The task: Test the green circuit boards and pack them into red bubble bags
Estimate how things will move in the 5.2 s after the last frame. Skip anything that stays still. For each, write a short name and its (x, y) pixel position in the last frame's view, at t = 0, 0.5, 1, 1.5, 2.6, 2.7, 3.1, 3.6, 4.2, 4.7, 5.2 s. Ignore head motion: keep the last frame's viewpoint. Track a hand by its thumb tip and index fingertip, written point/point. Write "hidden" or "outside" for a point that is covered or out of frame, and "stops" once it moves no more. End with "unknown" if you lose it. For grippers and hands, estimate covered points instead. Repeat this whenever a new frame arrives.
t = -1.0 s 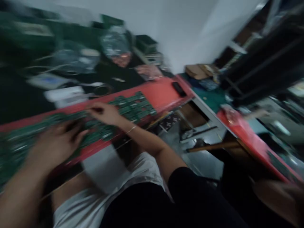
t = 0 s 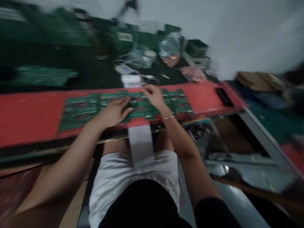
test probe with thin coloured wires: (144, 86) (119, 81) (121, 80) (119, 82) (115, 88) (116, 88) (116, 88) (115, 87) (112, 102) (113, 104) (114, 103)
left hand: (132, 107)/(130, 99) (120, 128)/(117, 116) (138, 135)/(140, 133) (139, 134)/(141, 135) (109, 99)/(113, 100) (112, 98)/(116, 100) (114, 98)/(116, 100) (113, 105)/(119, 103) (109, 105)/(118, 97) (90, 125)/(99, 114) (105, 130)/(112, 125)
right hand: (140, 88)/(143, 90) (117, 84)/(119, 83) (114, 82)/(119, 83) (111, 86)/(117, 86) (114, 90)/(114, 91) (115, 91)/(114, 91) (115, 91)/(114, 91) (114, 91)/(115, 92) (109, 105)/(115, 106) (107, 111)/(115, 112) (109, 111)/(116, 112)

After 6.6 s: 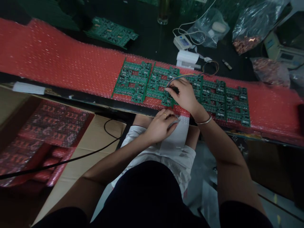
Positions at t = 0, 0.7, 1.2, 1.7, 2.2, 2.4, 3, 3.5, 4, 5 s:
test probe with thin coloured wires: (172, 80) (174, 79) (173, 77) (176, 78) (177, 77) (175, 76) (162, 67) (163, 69) (157, 67) (155, 68)
left hand: (177, 123)/(177, 121) (184, 123)/(184, 121) (183, 123)/(183, 124) (163, 98)/(164, 101) (167, 106)/(168, 103) (167, 106)/(168, 104) (167, 110)/(169, 103) (166, 110)/(169, 103) (166, 109)/(168, 103) (181, 123)/(182, 120)
right hand: (164, 88)/(167, 90) (164, 88)/(167, 88) (164, 88)/(166, 88) (169, 84)/(172, 87) (170, 83)/(172, 87) (167, 82)/(170, 86) (157, 81)/(157, 83) (154, 77)/(160, 83) (156, 81)/(155, 83) (155, 83)/(156, 83)

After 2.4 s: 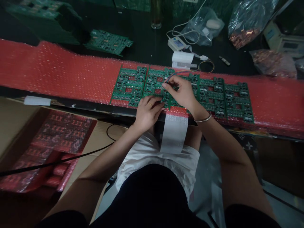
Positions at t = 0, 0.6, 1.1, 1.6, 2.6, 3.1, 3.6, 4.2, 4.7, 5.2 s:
test probe with thin coloured wires: (169, 77) (155, 70) (157, 72) (150, 71) (150, 71) (150, 71) (155, 65) (163, 68) (163, 68) (158, 63)
left hand: (164, 108)/(165, 106) (164, 111)/(165, 104) (163, 111)/(165, 104) (163, 111)/(165, 104) (179, 124)/(180, 121) (185, 124)/(185, 126) (142, 80)/(145, 83) (151, 79)/(153, 81) (149, 79)/(154, 70) (155, 90)/(154, 82)
right hand: (161, 84)/(165, 87) (152, 84)/(152, 86) (148, 80)/(155, 86) (151, 84)/(150, 86) (151, 86)/(152, 86) (151, 85)/(152, 86) (155, 78)/(154, 80) (160, 77)/(159, 79) (160, 77)/(160, 79) (150, 64)/(158, 66)

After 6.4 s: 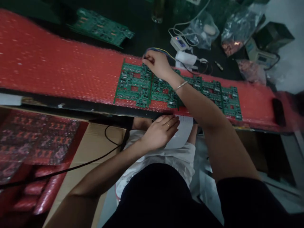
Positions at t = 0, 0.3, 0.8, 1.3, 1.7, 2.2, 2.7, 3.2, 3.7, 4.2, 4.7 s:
test probe with thin coloured wires: (152, 49) (153, 50) (153, 50) (151, 52) (152, 52) (153, 54) (145, 69) (147, 78) (148, 75) (150, 73) (148, 76)
left hand: (176, 130)/(180, 123) (177, 134)/(180, 122) (175, 123)/(176, 120) (167, 110)/(168, 112) (139, 72)/(143, 76) (140, 73)/(144, 67) (122, 76)/(129, 60) (125, 109)/(134, 101) (173, 125)/(173, 122) (176, 122)/(177, 122) (136, 99)/(139, 100)
right hand: (142, 61)/(145, 63) (142, 60)/(147, 63) (139, 59)/(145, 63) (142, 60)/(144, 63) (146, 58)/(148, 62) (146, 58)/(148, 63) (140, 78)/(143, 81) (139, 88)/(142, 90) stops

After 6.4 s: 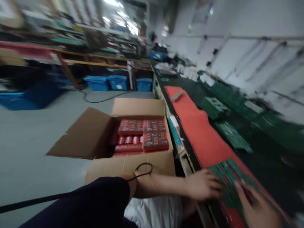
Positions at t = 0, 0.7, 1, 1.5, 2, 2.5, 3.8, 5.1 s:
test probe with thin coloured wires: (243, 186) (243, 165) (241, 163) (253, 184) (250, 182) (250, 179) (249, 169) (243, 167)
left hand: (219, 199)/(219, 196) (226, 213)/(232, 207) (229, 227)/(234, 221) (225, 212)/(230, 209) (225, 223)/(230, 221) outside (228, 180)/(229, 184) unknown
right hand: (235, 179)/(234, 180) (234, 168)/(230, 166) (233, 167)/(229, 166) (242, 179)/(244, 187) (236, 177)/(241, 186) (235, 175)/(239, 183) (237, 168)/(236, 170) (231, 167)/(230, 167)

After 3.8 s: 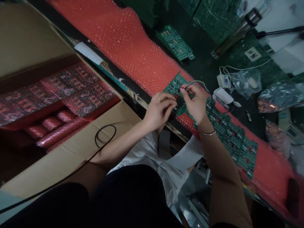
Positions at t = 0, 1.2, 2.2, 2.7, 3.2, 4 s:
test probe with thin coloured wires: (190, 84) (186, 84) (186, 84) (202, 78) (224, 89) (248, 108)
black smartphone: (293, 196) (293, 196) (293, 196) (293, 196) (293, 196) (300, 190)
right hand: (181, 89)/(181, 91) (177, 91)/(177, 90) (177, 91)/(177, 91) (197, 77)/(195, 80) (226, 91)/(227, 89) (292, 188)/(295, 192)

